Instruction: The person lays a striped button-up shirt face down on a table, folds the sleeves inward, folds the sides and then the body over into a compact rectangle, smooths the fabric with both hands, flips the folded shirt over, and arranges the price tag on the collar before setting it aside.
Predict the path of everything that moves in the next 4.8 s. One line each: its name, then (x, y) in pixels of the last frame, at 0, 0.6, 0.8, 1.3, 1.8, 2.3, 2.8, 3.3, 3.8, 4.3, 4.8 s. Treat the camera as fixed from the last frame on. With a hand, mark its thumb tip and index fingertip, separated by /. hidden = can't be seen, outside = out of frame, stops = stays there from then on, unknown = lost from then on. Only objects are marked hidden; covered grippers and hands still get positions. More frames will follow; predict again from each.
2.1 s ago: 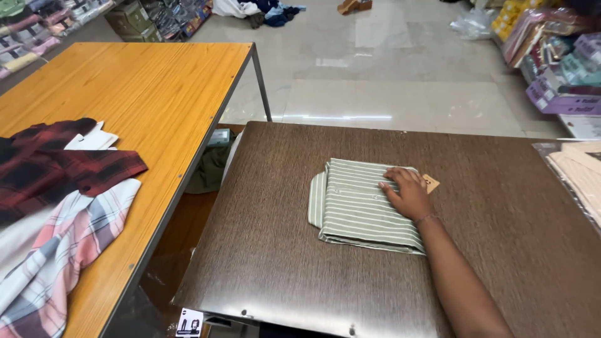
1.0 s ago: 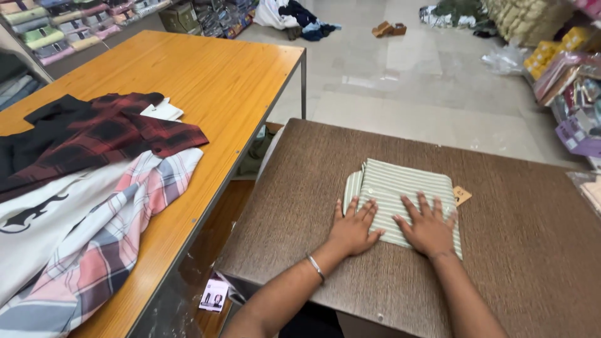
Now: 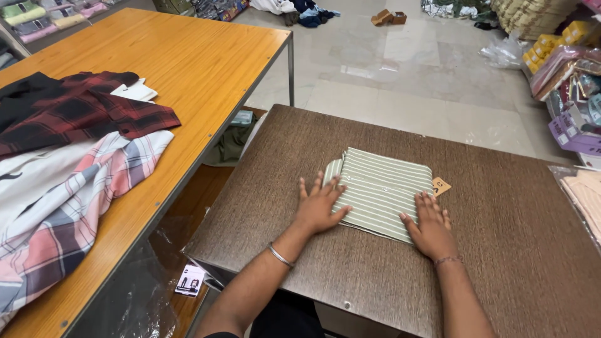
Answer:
green striped button-up shirt: (381, 194) (381, 194) (381, 194) (381, 194) (381, 194) (381, 194) (381, 194) (381, 194) (381, 194) (372, 201) (370, 200)
left hand: (349, 207)/(343, 185) (341, 198)/(330, 176) (340, 198)/(329, 175) (338, 199)/(328, 177) (334, 184)/(311, 163) (337, 180)/(319, 160) (338, 186)/(323, 161) (337, 182)/(319, 153) (337, 189)/(327, 159) (332, 191)/(330, 163) (334, 187)/(324, 159)
right hand: (403, 214)/(419, 194) (403, 212)/(418, 191) (402, 211)/(418, 191) (398, 213)/(414, 194) (426, 199)/(442, 188) (429, 196)/(435, 192) (425, 196)/(430, 194) (418, 196)/(425, 198) (416, 198)/(424, 199) (416, 200)/(424, 210) (417, 200)/(422, 211)

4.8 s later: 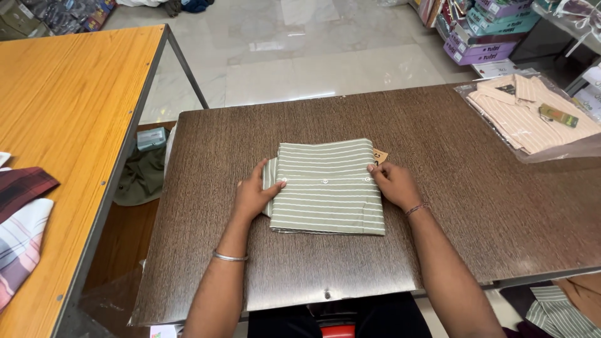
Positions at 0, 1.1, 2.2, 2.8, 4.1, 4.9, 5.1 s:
green striped button-up shirt: (325, 186) (328, 185) (342, 153) (328, 117) (340, 188) stops
brown cardboard price tag: (378, 157) (380, 155) hidden (330, 97) (341, 179) (348, 182) (362, 172)
left hand: (285, 184)/(264, 158) (284, 183)/(266, 156) (279, 178)/(270, 161) (275, 177)/(270, 163) (296, 185)/(294, 172) (301, 192)/(300, 179) (299, 192)/(298, 178)
right hand: (370, 168)/(377, 176) (363, 173)/(369, 151) (356, 130)/(332, 96) (343, 123)/(321, 118) (347, 215)/(349, 193) (352, 188)/(358, 185) (365, 179)/(371, 173)

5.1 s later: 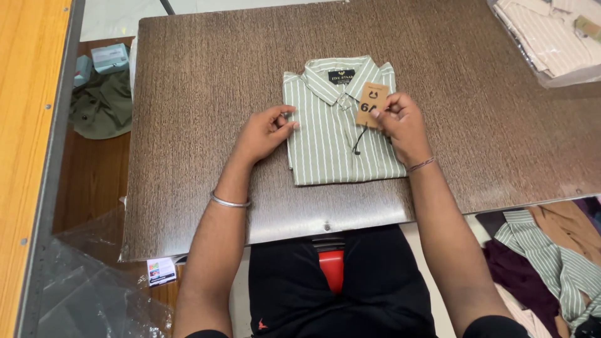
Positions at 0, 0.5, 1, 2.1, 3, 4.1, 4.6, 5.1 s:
brown cardboard price tag: (372, 105) (377, 116) (356, 133) (345, 152) (333, 163) (340, 168) (342, 169) (343, 161)
left hand: (296, 128)/(294, 112) (295, 126)/(293, 111) (295, 127)/(294, 111) (324, 145)/(326, 139) (323, 145)/(323, 142) (329, 157)/(334, 133) (330, 192)/(342, 143) (335, 184)/(343, 139)
right hand: (374, 114)/(381, 107) (391, 108)/(377, 109) (360, 137)/(356, 124) (393, 112)/(372, 110) (348, 149)/(346, 140) (351, 142)/(349, 138) (352, 142)/(350, 137) (362, 124)/(358, 122)

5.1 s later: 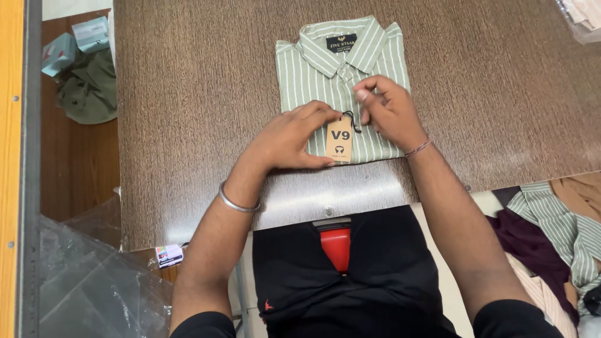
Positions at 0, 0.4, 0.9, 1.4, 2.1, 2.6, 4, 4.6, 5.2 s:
left hand: (331, 165)/(338, 114) (335, 155)/(333, 104) (336, 155)/(332, 99) (336, 159)/(332, 96) (335, 159)/(330, 94) stops
right hand: (360, 95)/(356, 93) (376, 81)/(372, 82) stops

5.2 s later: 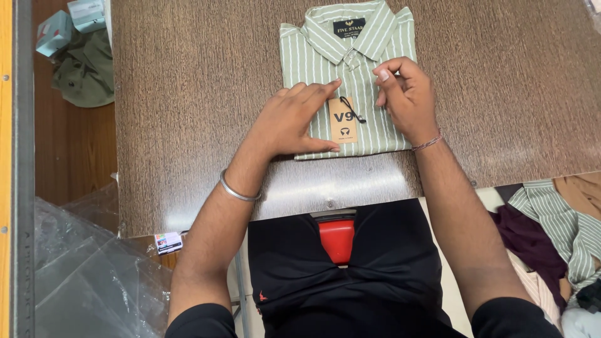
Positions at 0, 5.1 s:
clear plastic bag: (94, 272) (121, 336)
left hand: (340, 153)/(336, 78) outside
right hand: (382, 72)/(378, 73) (369, 90)/(365, 94)

